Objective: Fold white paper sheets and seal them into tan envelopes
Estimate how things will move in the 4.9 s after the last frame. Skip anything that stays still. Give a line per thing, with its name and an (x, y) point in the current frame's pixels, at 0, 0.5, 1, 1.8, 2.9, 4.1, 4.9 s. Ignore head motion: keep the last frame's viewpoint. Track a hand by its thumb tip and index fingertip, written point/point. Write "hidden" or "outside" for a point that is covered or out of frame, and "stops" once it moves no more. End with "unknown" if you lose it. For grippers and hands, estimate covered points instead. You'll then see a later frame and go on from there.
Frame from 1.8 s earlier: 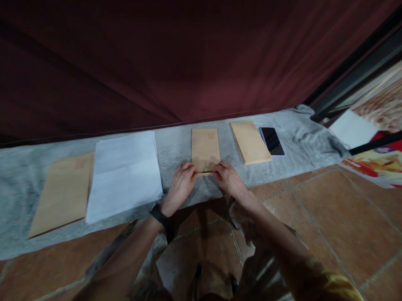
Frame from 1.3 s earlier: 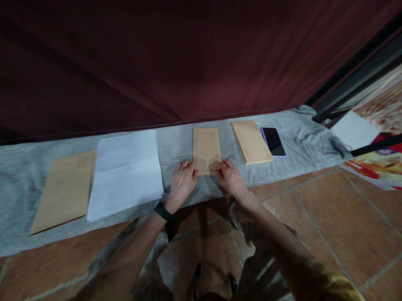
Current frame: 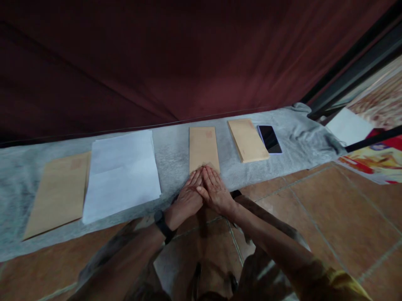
left hand: (205, 189)/(209, 172) (203, 191)/(204, 173) (205, 193)/(198, 173) (199, 189)/(203, 173) (196, 170)/(189, 155) (211, 173)/(209, 172) (198, 177)/(193, 160)
right hand: (197, 190)/(202, 170) (202, 193)/(208, 173) (204, 194)/(213, 172) (200, 191)/(202, 173) (209, 182)/(209, 170) (217, 166)/(218, 169) (223, 169)/(222, 165)

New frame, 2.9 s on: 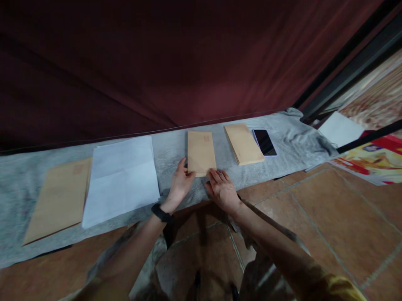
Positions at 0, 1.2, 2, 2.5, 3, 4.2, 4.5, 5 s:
left hand: (194, 174)/(187, 159) (208, 175)/(207, 175) (196, 180)/(191, 164) (198, 180)/(197, 167) (194, 180)/(196, 168) (214, 201)/(214, 181) stops
right hand: (207, 184)/(207, 173) (214, 169)/(215, 171) (220, 171)/(219, 168) (202, 187)/(203, 171) (210, 184)/(213, 168) (221, 175)/(218, 166) (223, 174)/(220, 168) (222, 173)/(220, 170)

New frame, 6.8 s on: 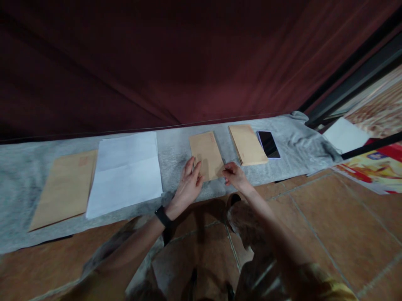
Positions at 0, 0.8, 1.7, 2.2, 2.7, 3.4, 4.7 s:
small tan envelope: (207, 156) (205, 156) (206, 156) (201, 154) (211, 145) (205, 148) (203, 150)
left hand: (202, 176)/(202, 163) (220, 171)/(222, 161) (209, 175)/(211, 162) (206, 180)/(209, 168) (195, 174)/(192, 161) (200, 164)/(195, 164) (200, 170)/(194, 164)
right hand: (222, 173)/(224, 170) (221, 174)/(223, 173) (223, 175)/(223, 173) (217, 170)/(220, 171) (222, 165)/(227, 167) (218, 164)/(222, 166) (203, 175)/(203, 162)

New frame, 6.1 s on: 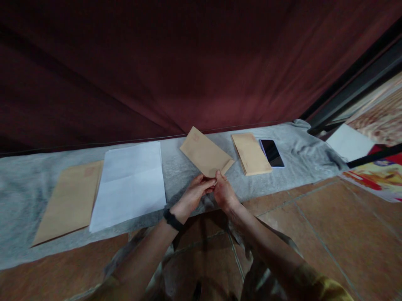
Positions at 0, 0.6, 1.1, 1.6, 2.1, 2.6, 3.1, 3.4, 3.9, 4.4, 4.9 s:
small tan envelope: (206, 154) (204, 159) (206, 163) stops
left hand: (216, 181)/(215, 180) (205, 185)/(200, 179) (204, 185)/(197, 177) (204, 186)/(197, 177) (199, 184)/(196, 177) (208, 199)/(214, 187) (214, 202)/(212, 186) (215, 203)/(211, 186) (212, 203)/(211, 186) (217, 205)/(210, 186) (218, 205)/(209, 186)
right hand: (218, 168)/(208, 171) (219, 174)/(222, 177) (225, 177)/(228, 177) (205, 203)/(204, 186) (212, 201)/(211, 184) (214, 200)/(212, 184) (219, 198)/(215, 184) (223, 198)/(221, 182) (211, 205)/(210, 185) (215, 202)/(214, 184) (218, 199)/(217, 182)

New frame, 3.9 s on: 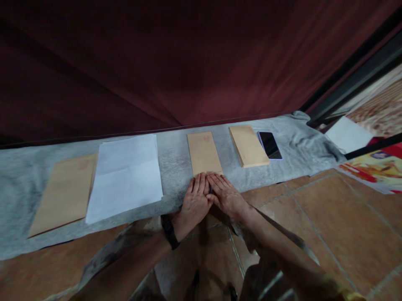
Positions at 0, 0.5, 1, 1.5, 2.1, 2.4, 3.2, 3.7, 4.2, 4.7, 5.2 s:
right hand: (208, 196)/(207, 177) (212, 193)/(211, 177) (215, 191)/(214, 175) (217, 189)/(218, 175) (218, 189)/(217, 175) (218, 190)/(218, 175) (221, 188)/(219, 176) (210, 194)/(209, 178) (217, 190)/(217, 174) (219, 189)/(218, 175) (214, 193)/(210, 178)

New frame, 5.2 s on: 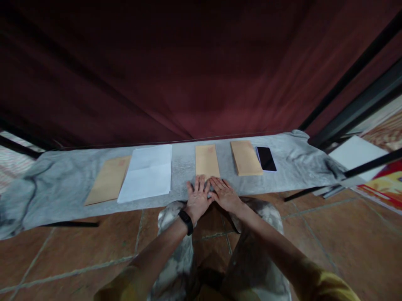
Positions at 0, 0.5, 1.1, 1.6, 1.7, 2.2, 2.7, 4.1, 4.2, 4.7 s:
left hand: (213, 195)/(210, 181) (216, 199)/(211, 180) (215, 197)/(211, 181) (215, 191)/(211, 180) (213, 188)/(211, 180) (207, 188)/(211, 180) (208, 187)/(211, 178) (194, 167)/(196, 169) (203, 172)/(202, 173) (210, 177)/(206, 177)
right hand: (211, 193)/(210, 181) (215, 192)/(215, 180) (220, 184)/(220, 177) (221, 178)/(220, 176) (221, 177)/(220, 176) (219, 178)/(219, 177) (220, 177)/(219, 175) (217, 174)/(223, 176) (217, 175)/(222, 176) (222, 178)/(221, 177)

